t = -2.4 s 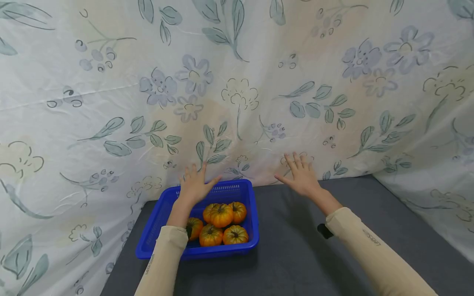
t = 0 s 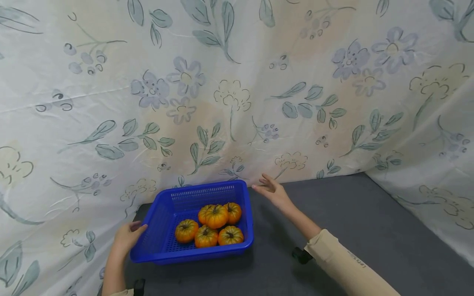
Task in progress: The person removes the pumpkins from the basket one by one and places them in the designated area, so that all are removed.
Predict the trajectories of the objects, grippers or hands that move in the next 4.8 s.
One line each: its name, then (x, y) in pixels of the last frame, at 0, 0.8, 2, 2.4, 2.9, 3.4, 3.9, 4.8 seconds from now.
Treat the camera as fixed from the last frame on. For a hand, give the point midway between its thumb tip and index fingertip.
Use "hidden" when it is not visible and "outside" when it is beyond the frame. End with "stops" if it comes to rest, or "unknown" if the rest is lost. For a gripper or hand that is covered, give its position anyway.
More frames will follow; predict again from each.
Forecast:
right hand: (260, 180) (242, 187) (221, 197) (219, 199) (218, 203) (216, 209) (216, 214) (219, 215)

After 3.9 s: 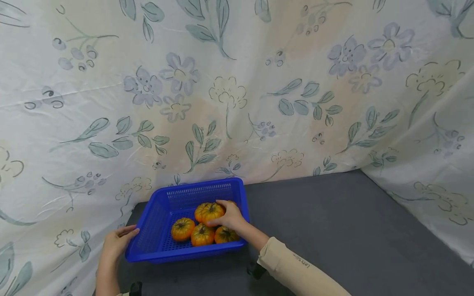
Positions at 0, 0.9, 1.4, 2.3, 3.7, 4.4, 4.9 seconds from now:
small orange pumpkin: (213, 215) (213, 214) (213, 213) (220, 201) (251, 180) (260, 189) (264, 197)
right hand: (212, 213) (215, 213) (214, 211) (222, 198) (255, 179) (265, 188) (268, 196)

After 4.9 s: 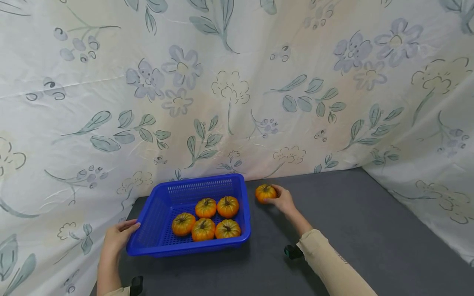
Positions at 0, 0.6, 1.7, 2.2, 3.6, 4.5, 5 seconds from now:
right hand: (270, 193) (270, 196) (265, 181) (251, 181) unknown

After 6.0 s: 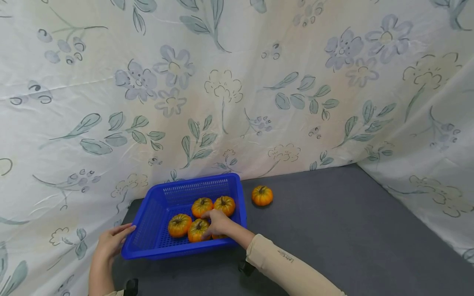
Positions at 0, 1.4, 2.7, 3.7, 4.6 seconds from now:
small orange pumpkin: (199, 231) (198, 230) (199, 219) (218, 194) (239, 182)
right hand: (202, 229) (200, 230) (202, 217) (222, 193) (243, 180)

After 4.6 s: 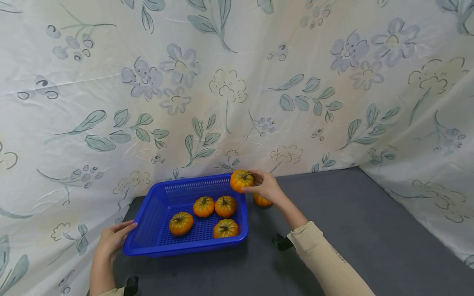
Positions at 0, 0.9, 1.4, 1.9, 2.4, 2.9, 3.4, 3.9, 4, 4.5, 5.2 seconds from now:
small orange pumpkin: (241, 182) (271, 177) (282, 182) (287, 190) (288, 194) stops
right hand: (246, 180) (274, 176) (287, 180) (291, 188) (293, 192) (293, 186) (284, 178) (270, 177) (267, 177) (253, 182) (236, 195)

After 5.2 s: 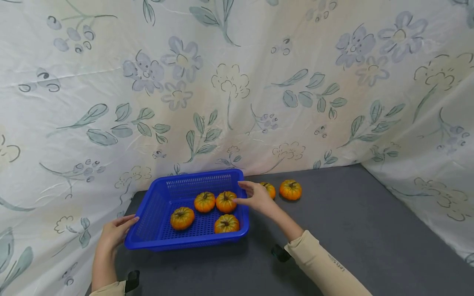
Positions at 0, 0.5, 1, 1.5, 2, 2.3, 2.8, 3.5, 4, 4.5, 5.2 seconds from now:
small orange pumpkin: (227, 224) (227, 224) (227, 224) (227, 224) (227, 224) (223, 225) (218, 226) (212, 227) (207, 228) (209, 227) (208, 221)
right hand: (237, 191) (229, 198) (220, 208) (221, 224) (213, 221) (219, 226) (218, 227) (214, 226) (211, 227) (210, 227) (208, 220)

